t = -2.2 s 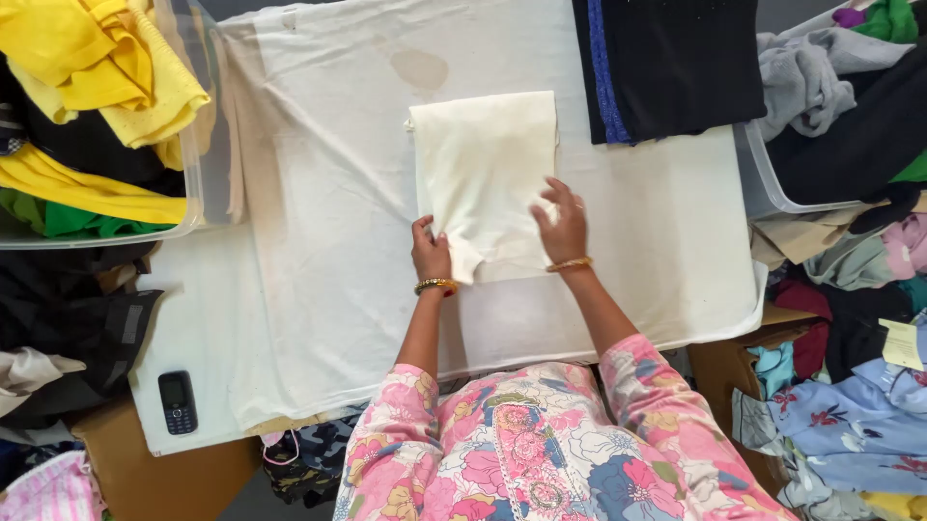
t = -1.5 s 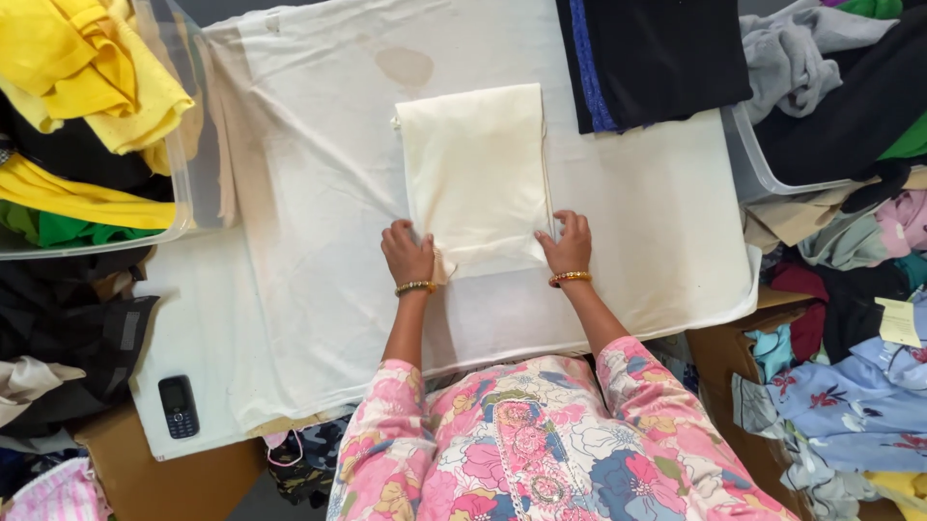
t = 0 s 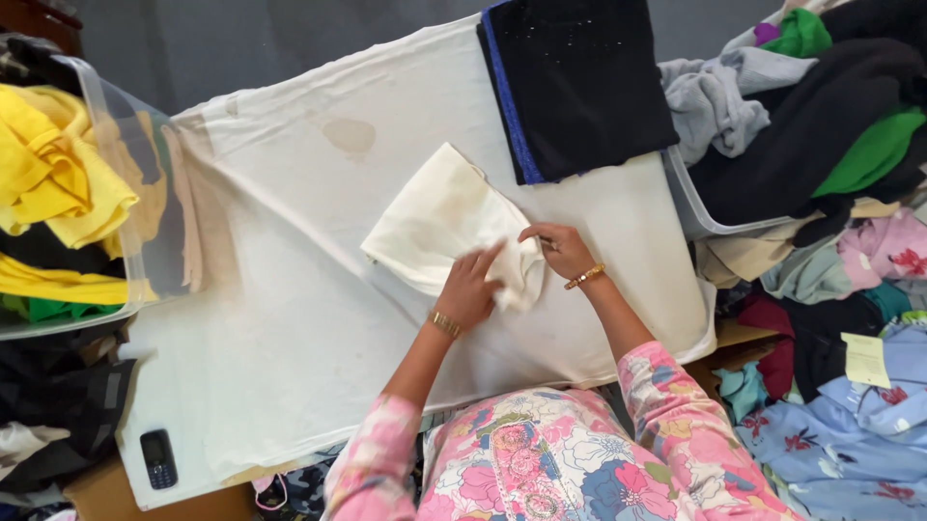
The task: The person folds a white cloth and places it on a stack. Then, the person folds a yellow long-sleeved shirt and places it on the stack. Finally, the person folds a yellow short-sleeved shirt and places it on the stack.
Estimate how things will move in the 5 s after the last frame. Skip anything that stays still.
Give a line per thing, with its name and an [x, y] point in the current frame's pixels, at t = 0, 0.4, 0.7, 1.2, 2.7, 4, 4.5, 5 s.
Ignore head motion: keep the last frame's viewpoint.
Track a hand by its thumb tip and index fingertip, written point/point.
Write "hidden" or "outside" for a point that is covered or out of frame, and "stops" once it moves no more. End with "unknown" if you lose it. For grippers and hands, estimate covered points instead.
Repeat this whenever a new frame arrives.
cream white cloth: [446, 224] [451, 223] [465, 223] [579, 215] [582, 36] [579, 63] [583, 59] [606, 50]
left hand: [489, 295]/[500, 288] [518, 251]/[524, 240] [525, 256]/[532, 240] [482, 227]/[525, 213] [539, 109]/[488, 70] [556, 26]/outside outside [480, 181]/[485, 170]
right hand: [543, 239]/[523, 233] [543, 274]/[546, 267] [513, 246]/[516, 235] [665, 195]/[671, 188] [664, 60]/[683, 33] [586, 16]/outside [584, 8]/outside [595, 129]/[595, 111]

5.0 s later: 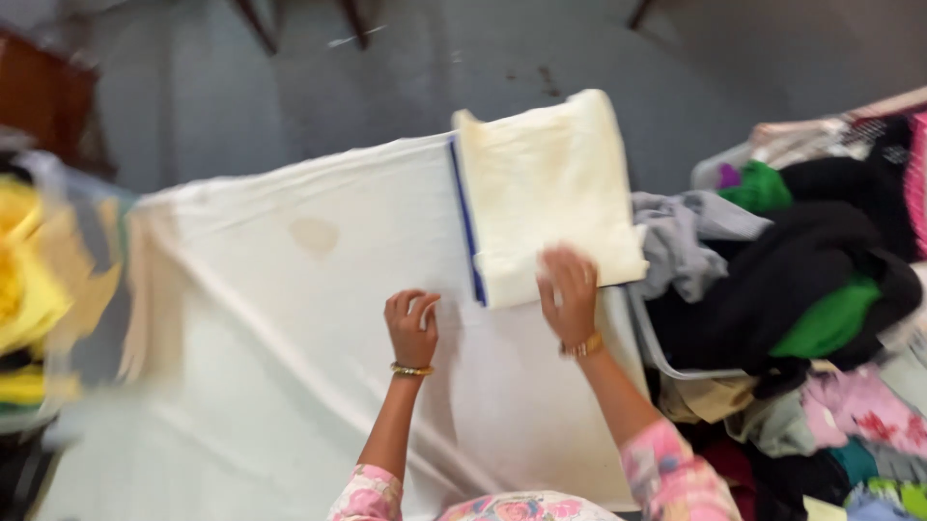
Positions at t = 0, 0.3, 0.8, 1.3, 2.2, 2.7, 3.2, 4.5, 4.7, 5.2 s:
bright yellow long-sleeved shirt: [12, 275] [12, 275] outside [29, 279] [375, 396] [393, 350] [405, 396] [376, 348] [354, 292] [338, 309]
left hand: [429, 307]/[435, 298] [255, 335]/[254, 336] [83, 263]/outside [232, 335]/[238, 320] [308, 365]/[285, 358] [274, 443]/[234, 435] [419, 397]/[353, 350] [161, 367]/[179, 327] [77, 268]/[84, 217] [128, 407]/[126, 370]
right hand: [541, 274]/[542, 258] [491, 389]/[491, 353] [469, 393]/[487, 342] [475, 388]/[492, 338] [462, 402]/[465, 384] [489, 336]/[490, 331] [498, 450]/[502, 419] [511, 288]/[513, 275] [550, 208]/[559, 192] [560, 345]/[539, 333]

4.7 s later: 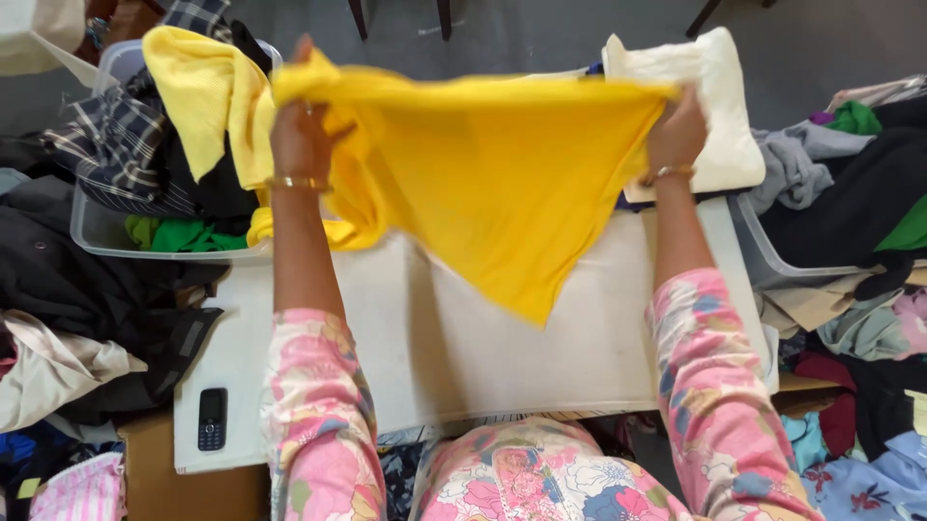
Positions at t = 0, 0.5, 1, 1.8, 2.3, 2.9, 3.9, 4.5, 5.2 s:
bright yellow long-sleeved shirt: [492, 159] [483, 166] [458, 225] [457, 245] [444, 235] [471, 411] [436, 248] [430, 255] [427, 244]
left hand: [297, 84]/[304, 47] [286, 243]/[293, 206] [354, 336]/[356, 325] [403, 406]/[408, 396] [361, 319]/[341, 324] [280, 483]/[290, 440] [296, 311]/[276, 288] [220, 369]/[212, 370] [259, 243]/[224, 225]
right hand: [670, 98]/[680, 83] [681, 209]/[664, 194] [588, 305]/[577, 303] [600, 291]/[589, 275] [563, 261]/[564, 250] [769, 333]/[755, 321] [549, 349]/[537, 316] [559, 312]/[549, 304] [555, 271]/[552, 268]

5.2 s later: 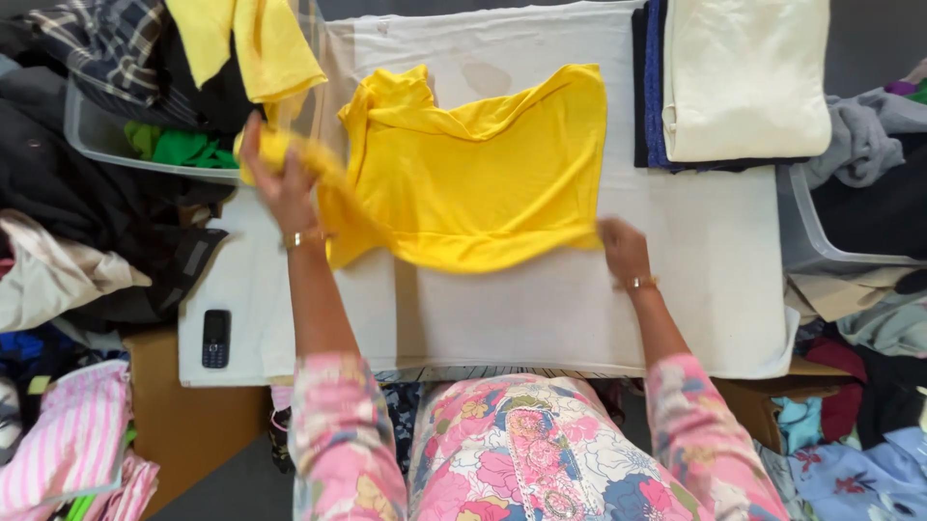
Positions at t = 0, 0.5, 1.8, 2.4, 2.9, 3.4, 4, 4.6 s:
bright yellow long-sleeved shirt: [471, 177] [487, 164] [485, 194] [481, 194] [456, 196] [437, 172] [450, 175] [480, 197]
left hand: [294, 149]/[256, 120] [371, 239]/[346, 216] [357, 268]/[346, 255] [354, 261]/[326, 240] [537, 193]/[521, 208] [487, 143]/[494, 131] [518, 175]/[502, 175] [410, 263]/[393, 246]
right hand: [604, 228]/[601, 224] [599, 240]/[619, 222] [625, 260]/[639, 244] [617, 243]/[632, 242] [586, 222]/[597, 198] [466, 281]/[456, 260] [604, 125]/[602, 119] [609, 253]/[636, 221]

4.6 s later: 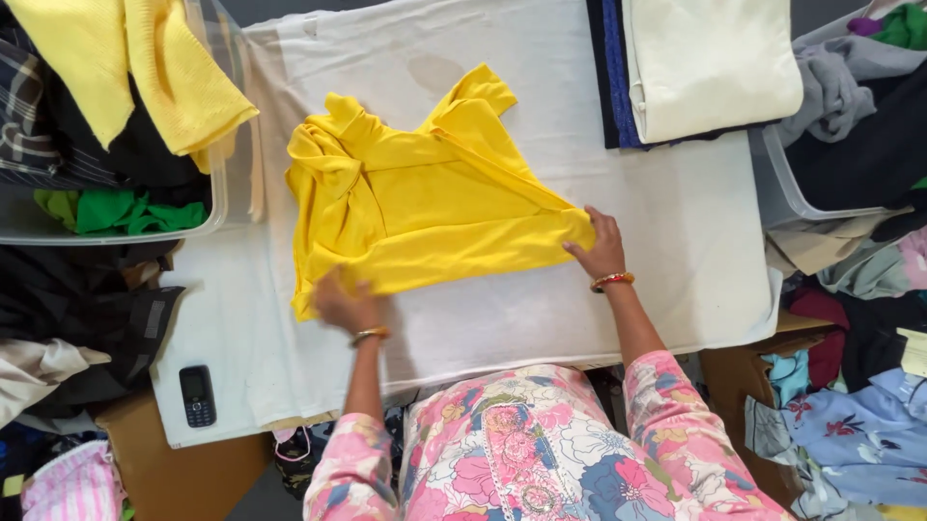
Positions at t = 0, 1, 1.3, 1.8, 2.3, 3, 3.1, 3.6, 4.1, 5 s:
bright yellow long-sleeved shirt: [427, 200] [441, 226] [447, 224] [463, 223] [445, 218] [448, 223] [448, 225] [451, 227] [446, 234] [447, 236]
left hand: [364, 282]/[342, 268] [334, 320]/[306, 315] [440, 285]/[431, 256] [374, 228]/[361, 205] [375, 198]/[375, 183] [352, 317]/[341, 302] [353, 317]/[329, 300] [338, 304]/[331, 293] [340, 327]/[332, 311] [357, 314]/[325, 301]
right hand: [565, 242]/[587, 206] [595, 267]/[616, 241] [505, 241]/[505, 210] [555, 204]/[571, 164] [471, 262]/[474, 217] [580, 232]/[590, 222] [581, 246]/[596, 227] [596, 246]/[599, 236] [589, 284]/[590, 270] [574, 276]/[592, 250]

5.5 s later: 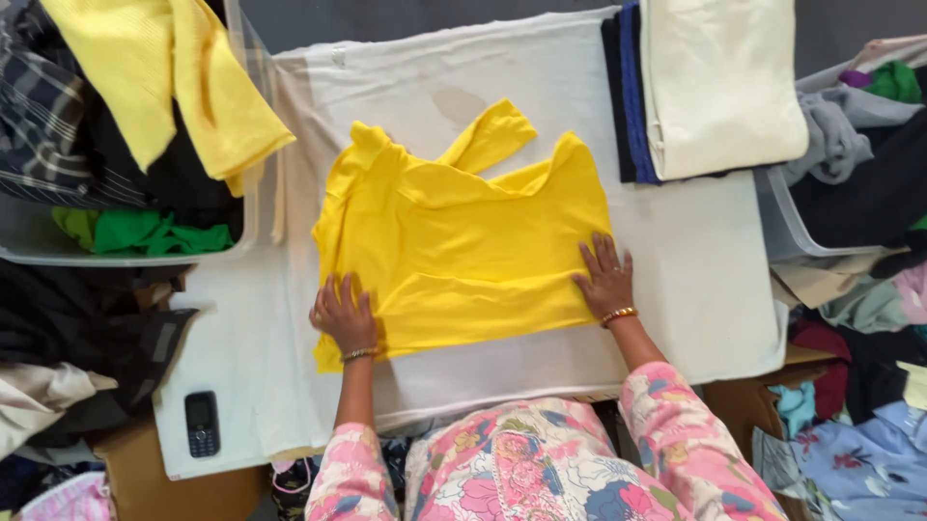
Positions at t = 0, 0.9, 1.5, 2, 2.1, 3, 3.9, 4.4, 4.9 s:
bright yellow long-sleeved shirt: [463, 246] [464, 231] [453, 248] [455, 274] [459, 279] [462, 269] stops
left hand: [367, 289]/[349, 273] [342, 126]/[341, 135] [309, 211]/[293, 198] [305, 271]/[303, 264] [314, 249]/[312, 235] [404, 189]/[394, 177] [321, 257]/[322, 254] [312, 221]/[333, 229] [298, 236]/[288, 235]
right hand: [572, 274]/[582, 241] [571, 136]/[570, 131] [591, 188]/[591, 188] [606, 223]/[604, 217] [593, 208]/[583, 198] [526, 214]/[533, 191] [549, 244]/[552, 230] [549, 235]/[556, 214] [550, 238]/[558, 220]

